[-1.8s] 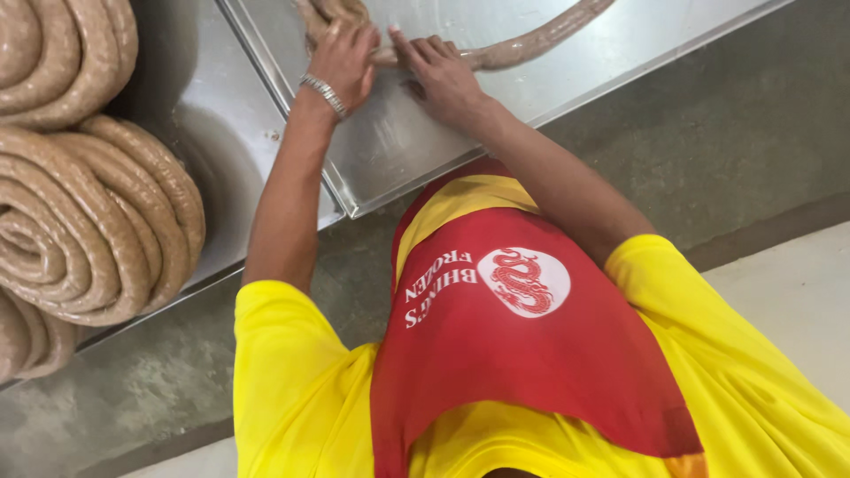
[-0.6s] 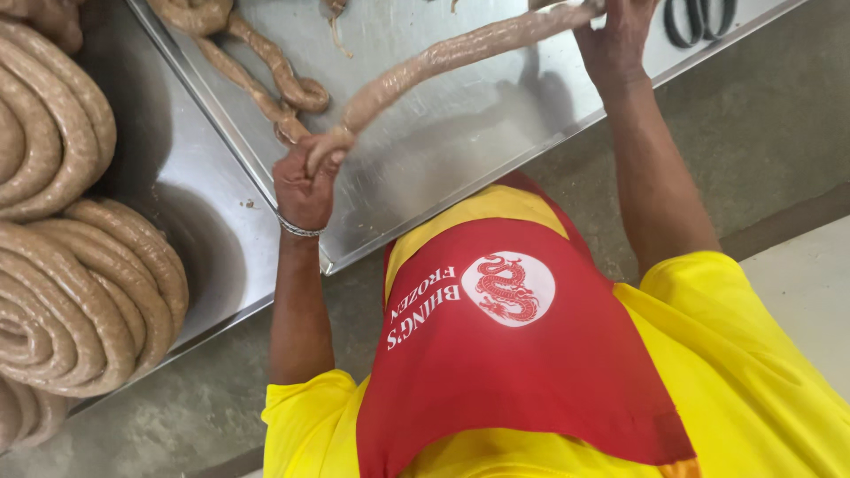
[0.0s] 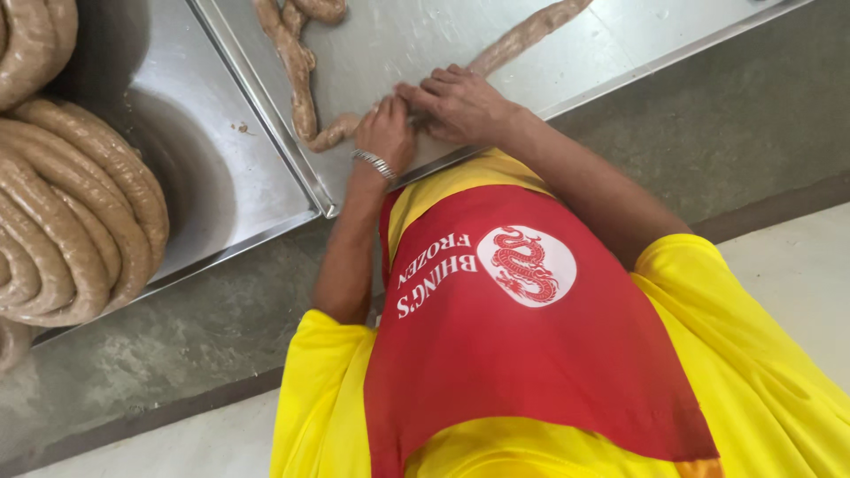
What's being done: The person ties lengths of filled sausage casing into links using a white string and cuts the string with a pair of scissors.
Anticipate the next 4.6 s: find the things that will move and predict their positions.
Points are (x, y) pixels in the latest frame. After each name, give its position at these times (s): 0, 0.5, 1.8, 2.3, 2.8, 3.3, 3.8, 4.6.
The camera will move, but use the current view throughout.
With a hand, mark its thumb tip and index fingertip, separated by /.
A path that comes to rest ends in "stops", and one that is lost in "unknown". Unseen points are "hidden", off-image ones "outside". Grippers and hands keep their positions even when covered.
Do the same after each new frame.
long filled sausage casing: (409, 114) (410, 154) (386, 170) (370, 162) (429, 128) (396, 154) (391, 153) (369, 138)
left hand: (415, 125)/(405, 100) (410, 159)/(410, 145) (371, 195)/(348, 194) (361, 192)/(338, 185) (429, 157)/(396, 144) (403, 152)/(389, 156) (391, 159)/(369, 163) (350, 169)/(320, 162)
right hand: (432, 126)/(413, 88) (424, 149)/(428, 138) (492, 80)/(503, 72) (484, 71)/(497, 65) (616, 15)/outside (404, 154)/(409, 135) (451, 119)/(462, 110) (493, 78)/(517, 84)

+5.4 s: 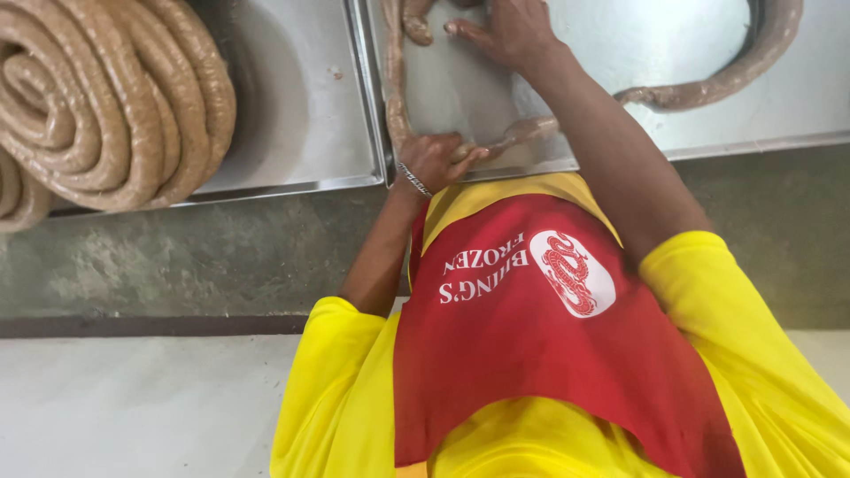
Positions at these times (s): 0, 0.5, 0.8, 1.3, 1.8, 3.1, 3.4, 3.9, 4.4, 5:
long filled sausage casing: (491, 149) (503, 150) (495, 143) (485, 149) (487, 151) (463, 127) (467, 110) (418, 120) (423, 122) (429, 124)
left hand: (481, 154)/(456, 157) (493, 146)/(465, 140) (488, 150)/(489, 142) (473, 156)/(468, 152) (463, 153)/(454, 151) (468, 137)/(450, 121) (483, 128)/(460, 95) (486, 116)/(478, 88) (501, 116)/(488, 85) (496, 116)/(494, 100)

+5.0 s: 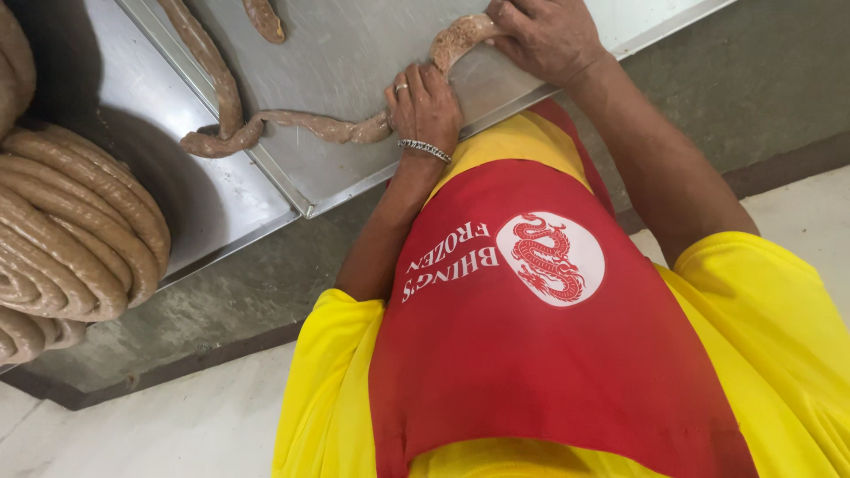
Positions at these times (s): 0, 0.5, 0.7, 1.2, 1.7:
long filled sausage casing: (372, 129) (370, 137) (364, 136) (328, 140) (330, 135)
left hand: (441, 83)/(430, 68) (440, 99)/(429, 85) (436, 101)/(428, 93) (399, 94)/(405, 97) (402, 87)/(405, 99)
right hand: (496, 45)/(504, 25) (499, 45)/(508, 28) (501, 44)/(509, 29) (507, 42)/(519, 19) (518, 40)/(529, 4)

